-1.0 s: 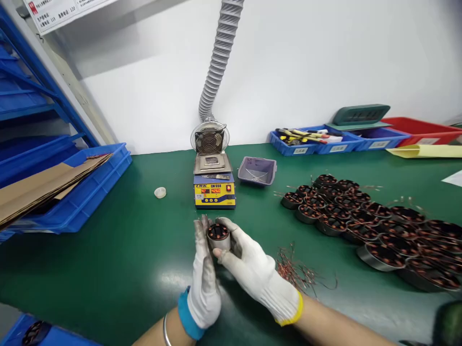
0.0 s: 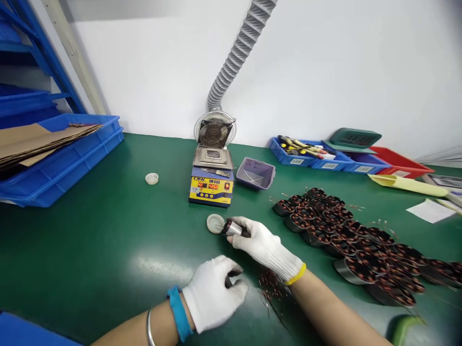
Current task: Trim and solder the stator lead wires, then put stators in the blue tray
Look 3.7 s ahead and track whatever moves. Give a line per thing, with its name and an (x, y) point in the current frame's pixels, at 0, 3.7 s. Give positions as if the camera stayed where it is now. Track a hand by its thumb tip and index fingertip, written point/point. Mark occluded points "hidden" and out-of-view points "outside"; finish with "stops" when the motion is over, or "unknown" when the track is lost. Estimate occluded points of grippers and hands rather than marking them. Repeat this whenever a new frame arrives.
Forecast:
left hand: (242, 285)/(245, 279) (5, 324)/(14, 302)

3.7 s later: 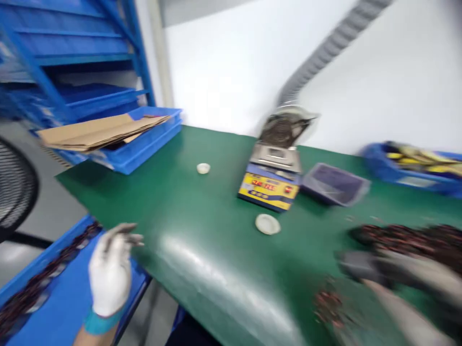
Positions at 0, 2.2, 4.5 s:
copper-wound stator: hidden (340, 252) (316, 250)
left hand: (123, 233)/(123, 224) (278, 233)/(266, 220) (258, 220)/(267, 224)

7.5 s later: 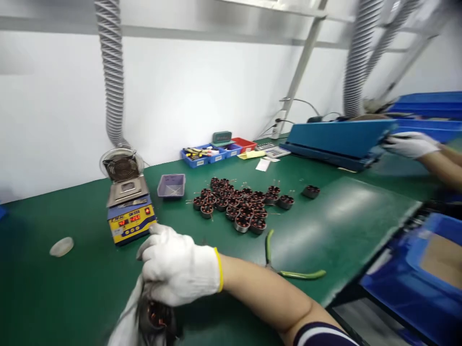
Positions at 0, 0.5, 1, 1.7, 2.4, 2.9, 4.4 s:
copper-wound stator: (157, 315) (156, 317) (159, 309) (131, 294) (163, 245) (163, 243) (129, 170)
right hand: (150, 288)/(156, 281) (147, 307)/(156, 294) (145, 287)/(154, 281) (124, 317)/(121, 278) (165, 258)/(157, 235) (161, 253)/(157, 237) (128, 176)/(133, 170)

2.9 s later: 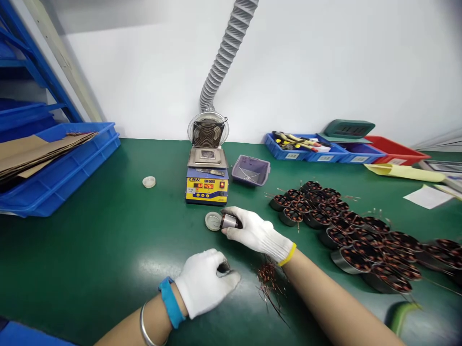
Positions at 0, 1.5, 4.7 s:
copper-wound stator: (230, 221) (216, 134) hidden
left hand: (234, 274)/(227, 277) (252, 309)/(239, 282) (189, 220)/(198, 221)
right hand: (227, 229)/(224, 212) (214, 140)/(219, 135) (217, 242)/(219, 230)

